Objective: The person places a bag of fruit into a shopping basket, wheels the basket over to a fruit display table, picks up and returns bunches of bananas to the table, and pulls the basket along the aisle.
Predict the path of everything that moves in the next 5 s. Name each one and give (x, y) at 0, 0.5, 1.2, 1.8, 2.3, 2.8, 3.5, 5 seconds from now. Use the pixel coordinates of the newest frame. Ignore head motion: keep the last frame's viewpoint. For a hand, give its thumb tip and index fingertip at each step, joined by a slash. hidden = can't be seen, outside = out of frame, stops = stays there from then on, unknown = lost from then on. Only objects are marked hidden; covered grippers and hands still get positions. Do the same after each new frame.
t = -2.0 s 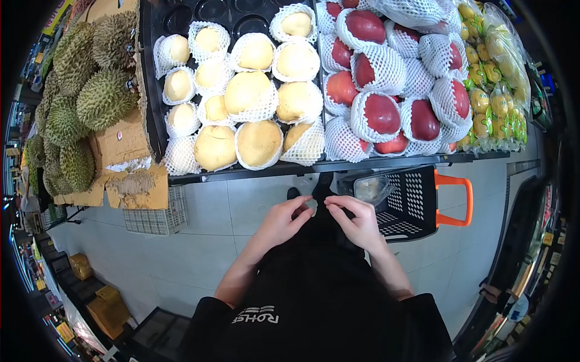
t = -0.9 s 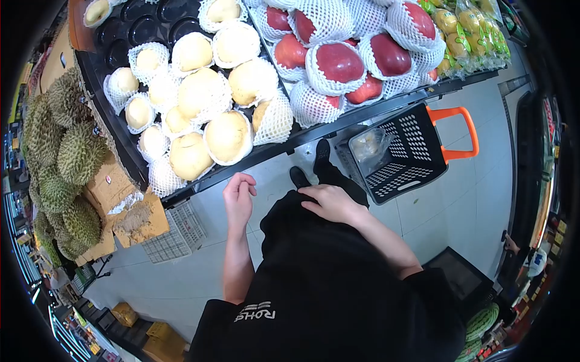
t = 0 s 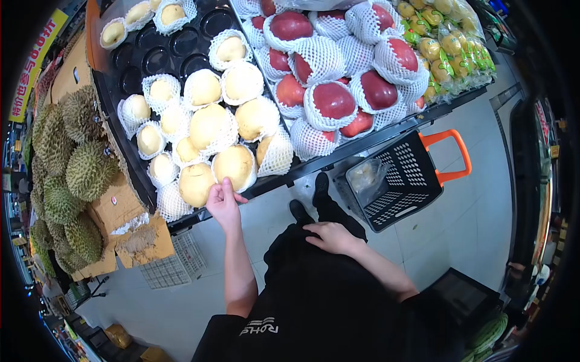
left hand: (224, 179)/(231, 191) (218, 183)/(231, 192) (302, 208)/(300, 213) (297, 213)/(296, 215) (331, 220)/(327, 222) (379, 252)/(374, 253) (354, 235)/(354, 238) (386, 255)/(386, 255)
right hand: (309, 239)/(306, 227) (312, 229)/(310, 217) (311, 227)/(309, 222) (331, 237)/(330, 239) (369, 246)/(367, 244) (416, 248)/(412, 248) (433, 222)/(429, 221) (454, 147)/(454, 146)

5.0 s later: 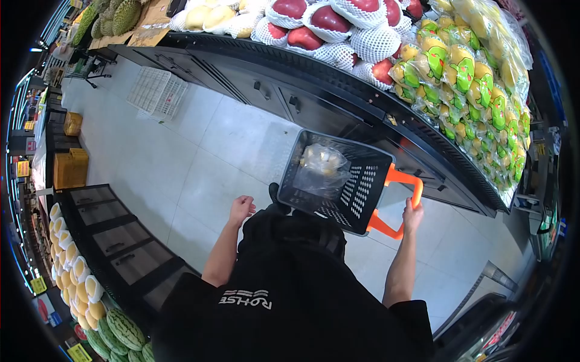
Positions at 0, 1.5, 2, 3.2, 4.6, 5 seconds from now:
black shopping basket with orange handle: (335, 183) (303, 169) (298, 168) (288, 167) (241, 142) (227, 137)
left hand: (251, 197)/(253, 200) (233, 202)/(236, 205) (233, 201)/(236, 203) (225, 209)/(230, 209) (234, 173)/(237, 164) (231, 148)/(226, 146)
right hand: (409, 199)/(410, 200) (364, 183)/(369, 185) (357, 181)/(365, 182) (339, 174)/(343, 177) (253, 142)/(269, 143) (226, 137)/(245, 128)

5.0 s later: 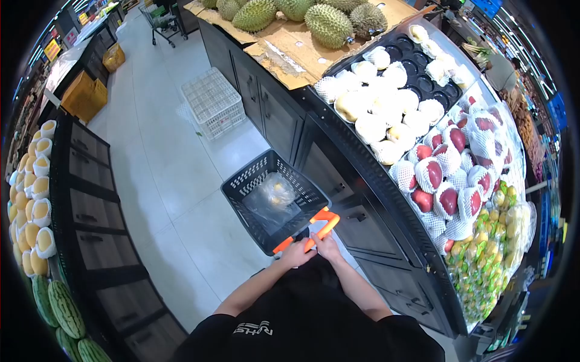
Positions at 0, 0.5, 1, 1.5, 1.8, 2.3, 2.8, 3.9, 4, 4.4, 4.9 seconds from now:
black shopping basket with orange handle: (276, 202) (272, 184) (267, 176) (275, 191) (279, 202) (310, 234) (339, 268) (333, 299) (334, 301) (336, 317) (346, 327)
left hand: (317, 252)/(307, 242) (310, 234)/(302, 234) (303, 227)/(295, 225) (291, 234)/(288, 228) (291, 245)/(292, 235) (313, 278)/(314, 269) (336, 304)/(334, 296) (305, 348)/(312, 341) (300, 349)/(309, 344) (283, 352)/(292, 349) (292, 323)/(295, 325)
right hand: (312, 235)/(326, 230) (315, 198)/(314, 200) (305, 191)/(308, 197) (295, 218)/(294, 219) (299, 224)/(297, 226) (325, 257)/(325, 256) (351, 285)/(356, 280) (351, 334)/(351, 330) (347, 340)/(347, 336) (320, 359)/(318, 356) (294, 351)/(300, 348)

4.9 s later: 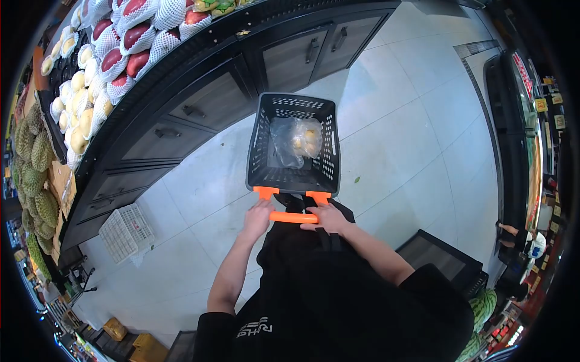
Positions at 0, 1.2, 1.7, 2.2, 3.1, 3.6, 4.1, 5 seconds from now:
black shopping basket with orange handle: (294, 147) (330, 113) (344, 105) (359, 93) (368, 87) (377, 81) (375, 77) (368, 75)
left hand: (267, 215)/(272, 211) (299, 114)/(286, 106) (321, 93)/(303, 85) (350, 76)/(331, 62) (363, 59)/(350, 49) (374, 52)/(364, 46) (311, 39)/(304, 41) unknown
right hand: (307, 221)/(309, 211) (317, 148)/(319, 144) (336, 126)/(337, 122) (352, 102)/(356, 94) (359, 72)/(363, 72) (373, 66)/(376, 68) (362, 46)/(364, 46) outside

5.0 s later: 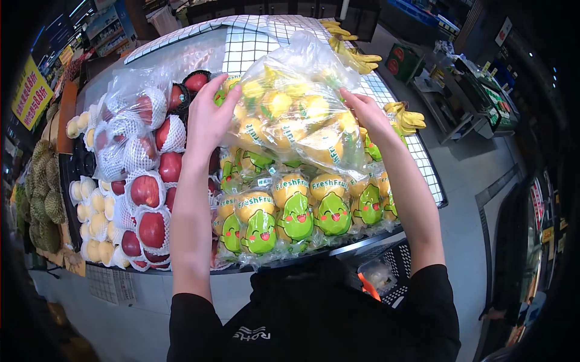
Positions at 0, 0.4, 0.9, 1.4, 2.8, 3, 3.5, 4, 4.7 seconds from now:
clear plastic bag of lemons: (292, 110) (290, 110) (291, 100) (292, 70) (399, 321) (404, 329) (385, 329) (334, 350) (439, 356)
left hand: (237, 87)/(221, 75) (275, 58)/(262, 67) (261, 38)/(264, 51) (207, 12)/(221, 23) (334, 346)/(331, 341) (351, 350)/(351, 328) (348, 342)/(345, 334) (308, 360)/outside outside/(425, 361)
right hand: (343, 91)/(345, 99) (325, 82)/(323, 91) (342, 45)/(328, 49) (379, 10)/(360, 9) (484, 288)/(485, 276) (459, 311)/(457, 304) (407, 326)/(398, 325) (353, 345)/(348, 347) (469, 341)/(463, 337)

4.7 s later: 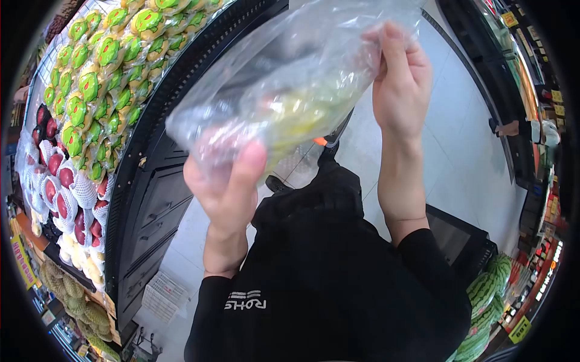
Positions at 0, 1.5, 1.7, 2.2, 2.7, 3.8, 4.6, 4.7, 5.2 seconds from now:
black shopping basket with orange handle: (331, 127) (331, 127) (331, 127) (331, 127) (331, 127) (331, 127) (311, 93) (311, 94) (316, 86)
clear plastic bag of lemons: (295, 95) (304, 72) (299, 72) (301, 77) stops
left hand: (251, 152)/(241, 129) (301, 80)/(300, 83) (293, 83)/(292, 85) (295, 88)/(294, 91) (294, 85)/(293, 87) (300, 82)/(294, 85) (272, 100)/(259, 104) (272, 101)/(258, 102) (290, 83)/(270, 82)
right hand: (385, 26)/(357, 32) (317, 65)/(316, 72) (311, 62)/(309, 68) (309, 66)/(308, 70) (309, 66)/(308, 69) (332, 92)/(333, 95) (317, 105)/(312, 105) (312, 118)/(306, 118) (307, 116)/(305, 104)

